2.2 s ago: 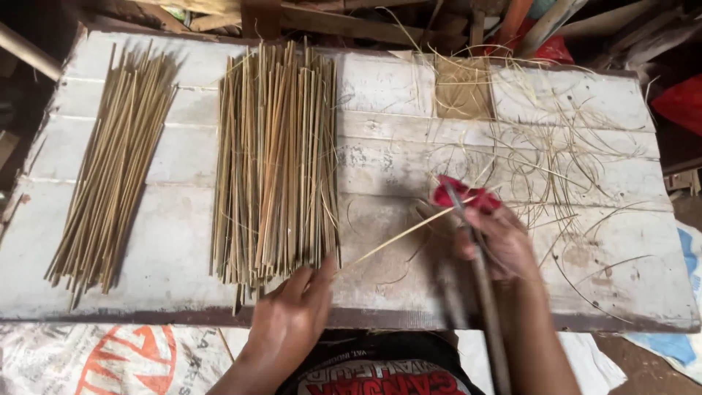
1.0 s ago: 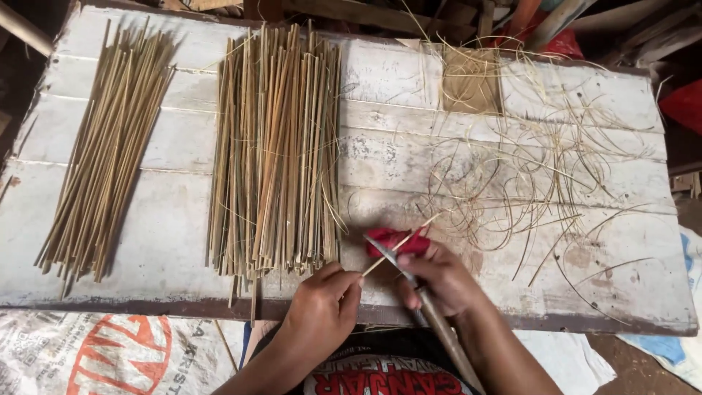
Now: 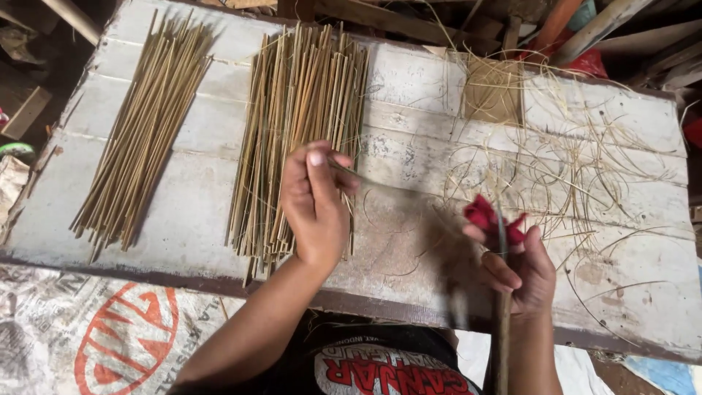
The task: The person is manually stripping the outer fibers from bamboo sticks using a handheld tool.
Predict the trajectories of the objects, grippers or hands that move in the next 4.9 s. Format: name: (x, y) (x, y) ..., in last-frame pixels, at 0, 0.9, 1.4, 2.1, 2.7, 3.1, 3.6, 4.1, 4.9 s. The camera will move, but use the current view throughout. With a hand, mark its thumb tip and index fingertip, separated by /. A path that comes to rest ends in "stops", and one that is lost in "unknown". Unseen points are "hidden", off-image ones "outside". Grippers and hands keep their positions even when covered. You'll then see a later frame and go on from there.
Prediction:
long-handled knife: (503, 301) (481, 297) (483, 296) (478, 293) (461, 307) (436, 311) (460, 303) (492, 282) (468, 290)
thin pale bamboo stick: (393, 191) (407, 234) (410, 246) (417, 240) (413, 243) (406, 247) (409, 245) (419, 242) (391, 255)
left hand: (312, 157)/(331, 147) (308, 260)/(313, 217) (367, 271)/(369, 270) (374, 273)/(378, 275) (378, 282)/(372, 299) (378, 281)/(374, 300) (368, 291)/(382, 266) (370, 294)/(385, 273) (355, 280)/(369, 261)
right hand: (535, 226)/(483, 213) (475, 237)/(460, 222) (466, 228)/(454, 208) (453, 239)/(440, 194) (431, 248)/(410, 222) (407, 266)/(390, 253) (432, 242)/(427, 219) (471, 212)/(450, 185) (447, 229)/(432, 218)

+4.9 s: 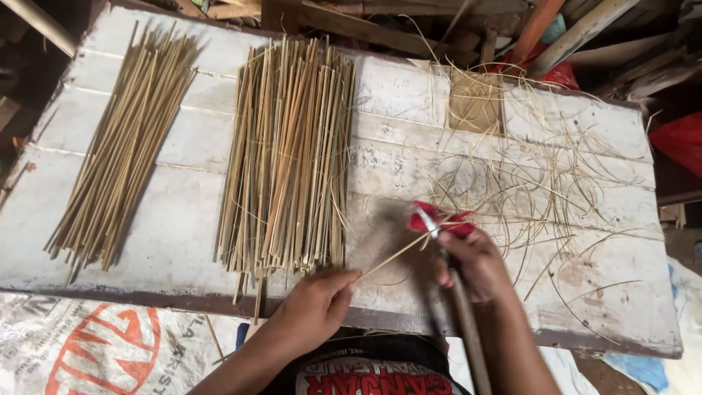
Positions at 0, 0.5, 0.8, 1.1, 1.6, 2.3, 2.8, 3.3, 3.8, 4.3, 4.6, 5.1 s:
long-handled knife: (461, 296) (424, 322) (416, 320) (434, 317) (438, 313) (445, 308) (485, 297) (480, 292) (476, 295) (417, 308) (518, 291) (417, 305)
thin pale bamboo stick: (384, 263) (353, 287) (354, 281) (354, 277) (351, 284) (359, 281) (328, 153) (441, 225) (424, 223) (446, 211) (430, 245) (433, 208)
left hand: (349, 290)/(362, 270) (367, 284)/(376, 287) (366, 279)/(368, 282) (366, 275)/(365, 278) (362, 285)/(368, 283) (371, 278)/(371, 282) (339, 156)/(351, 165) (308, 198)/(325, 199) (416, 287)/(417, 293) (369, 259)/(376, 266) (330, 293)/(338, 294) (360, 260)/(368, 258)
right hand: (439, 237)/(423, 225) (396, 279)/(387, 269) (386, 281)/(374, 274) (408, 266)/(404, 239) (413, 260)/(397, 231) (426, 260)/(416, 250) (541, 224)/(466, 214) (482, 240)/(469, 222) (472, 241)/(452, 223) (389, 262)/(379, 255) (510, 215)/(497, 189) (387, 261)/(380, 250)

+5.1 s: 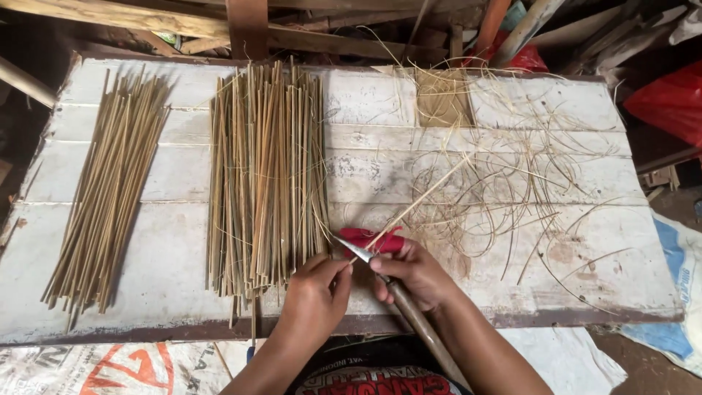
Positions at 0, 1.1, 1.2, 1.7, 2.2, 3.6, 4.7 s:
long-handled knife: (406, 307) (462, 284) (495, 273) (403, 302) (484, 268) (389, 228) (473, 275)
thin pale bamboo stick: (408, 211) (402, 220) (398, 235) (387, 217) (361, 254) hidden hidden
left hand: (344, 271)/(352, 268) (317, 287)/(320, 291) (309, 306)/(310, 309) (332, 262)/(338, 264) (264, 317)/(262, 315) (115, 236)/(70, 217) (259, 212)/(266, 219)
right hand: (371, 268)/(364, 258) (428, 222)/(410, 190) (470, 204)/(461, 191) (362, 259)/(360, 254) (460, 206)/(445, 177) (352, 169)/(331, 146) (466, 235)/(454, 231)

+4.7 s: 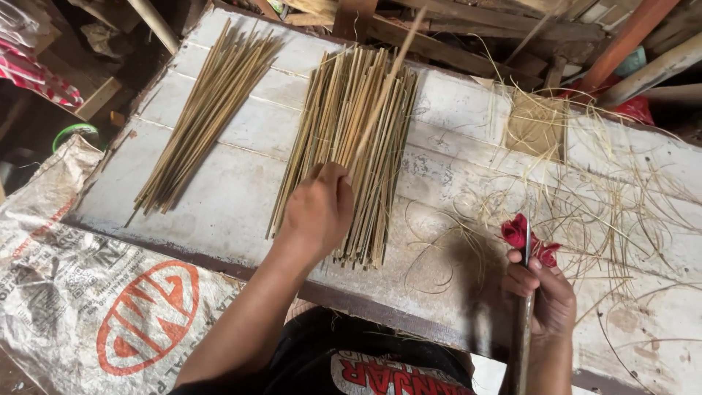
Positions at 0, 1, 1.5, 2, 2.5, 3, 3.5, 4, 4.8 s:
long-handled knife: (526, 307) (527, 308) (520, 306) (510, 295) (510, 298) (533, 300) (482, 314) (457, 323) (602, 308)
tan bamboo stick: (378, 110) (374, 132) (416, 130) (438, 217) (470, 227) (500, 237) (491, 236) (486, 233) (465, 257)
left hand: (341, 180)/(344, 188) (372, 138)/(388, 139) (395, 156)/(414, 152) (415, 239)/(426, 240) (333, 84)/(345, 89) (431, 260)/(430, 268) (406, 274)/(415, 265) (414, 278)/(425, 273) (388, 296)/(397, 300)
right hand: (531, 265)/(519, 257) (532, 273)/(522, 261) (523, 272)/(521, 269) (509, 253)/(488, 245) (508, 260)/(492, 245) (539, 251)/(539, 230) (460, 262)/(445, 246) (430, 273)/(423, 275) (624, 225)/(613, 185)

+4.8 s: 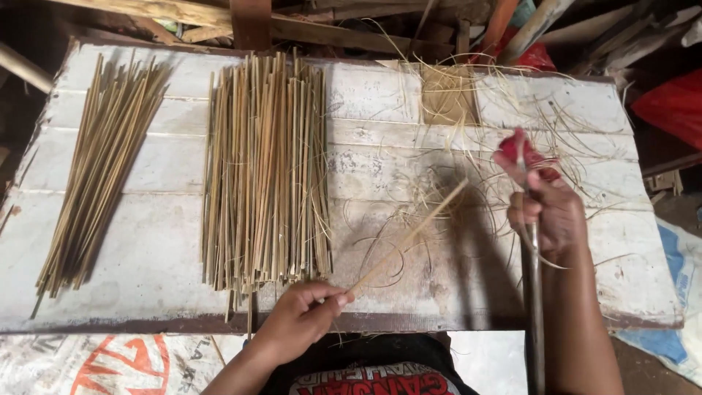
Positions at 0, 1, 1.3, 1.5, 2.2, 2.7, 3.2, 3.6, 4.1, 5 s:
long-handled knife: (532, 258) (480, 287) (439, 303) (440, 303) (455, 294) (414, 308) (420, 301) (547, 264) (471, 285) (414, 299)
tan bamboo stick: (404, 244) (408, 232) (411, 221) (415, 226) (416, 222) (410, 223) (416, 218) (410, 229) (412, 226) (421, 218)
left hand: (339, 305)/(351, 305) (348, 296)/(355, 286) (355, 289)/(361, 277) (357, 293)/(364, 287) (353, 290)/(358, 286) (354, 273)/(359, 265) (356, 269)/(359, 262) (337, 278)/(342, 275) (352, 270)/(353, 263) (363, 253)/(358, 250)
right hand: (530, 178)/(516, 140) (444, 221)/(426, 199) (413, 246)/(415, 211) (405, 262)/(401, 260) (420, 242)/(409, 232) (384, 265)/(363, 248) (402, 263)/(390, 227) (530, 186)/(511, 161) (441, 230)/(427, 216) (393, 250)/(373, 229)

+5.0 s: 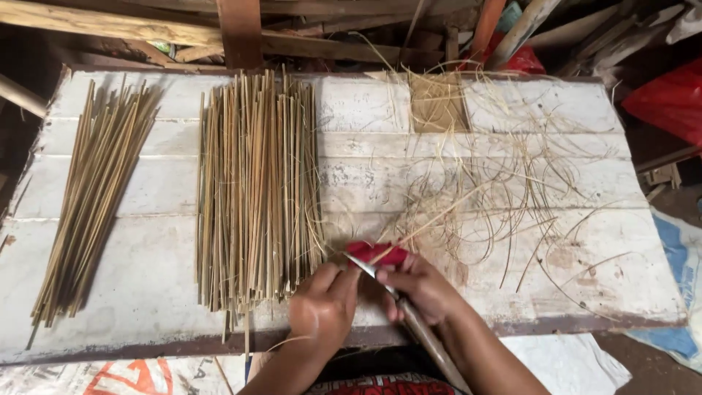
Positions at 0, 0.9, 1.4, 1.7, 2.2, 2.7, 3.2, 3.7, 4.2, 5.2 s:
long-handled knife: (411, 316) (463, 306) (444, 312) (424, 320) (446, 311) (478, 298) (457, 300) (426, 321) (473, 281) (486, 284)
tan bamboo stick: (415, 233) (355, 280) (347, 294) (331, 308) (328, 308) (283, 203) (349, 259) (373, 269) (389, 267) (385, 267)
left hand: (357, 271)/(353, 268) (357, 282)/(363, 260) (367, 287)/(371, 284) (362, 284)/(365, 280) (361, 287)/(363, 285) (295, 225)/(310, 217) (291, 283)/(310, 265) (346, 291)/(351, 290) (352, 300)/(358, 289) (339, 307)/(347, 303)
right hand: (387, 267)/(367, 246) (435, 249)/(429, 233) (410, 265)/(397, 247) (393, 278)/(381, 267) (421, 260)/(404, 232) (475, 259)/(457, 227) (443, 250)/(438, 243) (396, 273)/(386, 256) (456, 218)/(441, 205) (458, 216)/(445, 194)

